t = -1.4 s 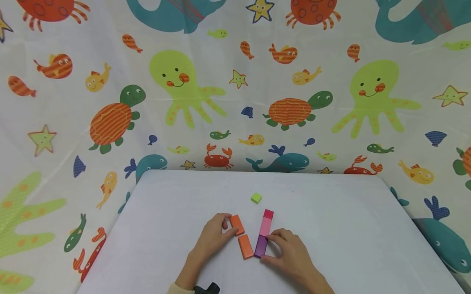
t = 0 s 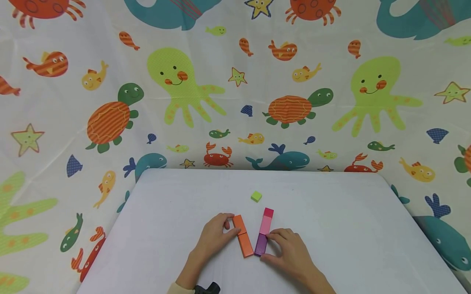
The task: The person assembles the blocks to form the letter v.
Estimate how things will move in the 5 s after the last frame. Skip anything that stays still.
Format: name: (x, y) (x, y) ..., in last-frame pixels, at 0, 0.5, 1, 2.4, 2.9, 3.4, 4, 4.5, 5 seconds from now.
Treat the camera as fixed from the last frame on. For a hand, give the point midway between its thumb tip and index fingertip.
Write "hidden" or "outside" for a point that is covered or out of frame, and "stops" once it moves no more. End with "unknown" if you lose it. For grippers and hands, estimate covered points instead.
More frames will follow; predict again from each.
left hand: (232, 225) (233, 225) (232, 225) (235, 212) (236, 211) (234, 213) (240, 205) (250, 198) (252, 198)

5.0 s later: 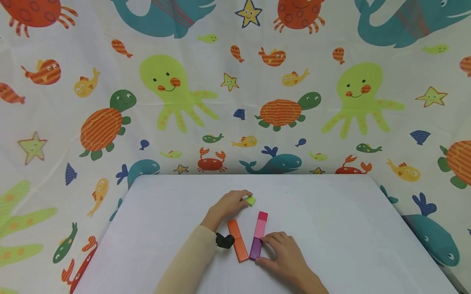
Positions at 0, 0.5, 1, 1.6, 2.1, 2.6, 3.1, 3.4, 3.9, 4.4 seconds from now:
small lime green block: (251, 200) (248, 200) (238, 202) (230, 208) (230, 211) (230, 213) (230, 215) (231, 215) (231, 215) hidden
left hand: (246, 201) (243, 201) (233, 204) (224, 210) (223, 212) stops

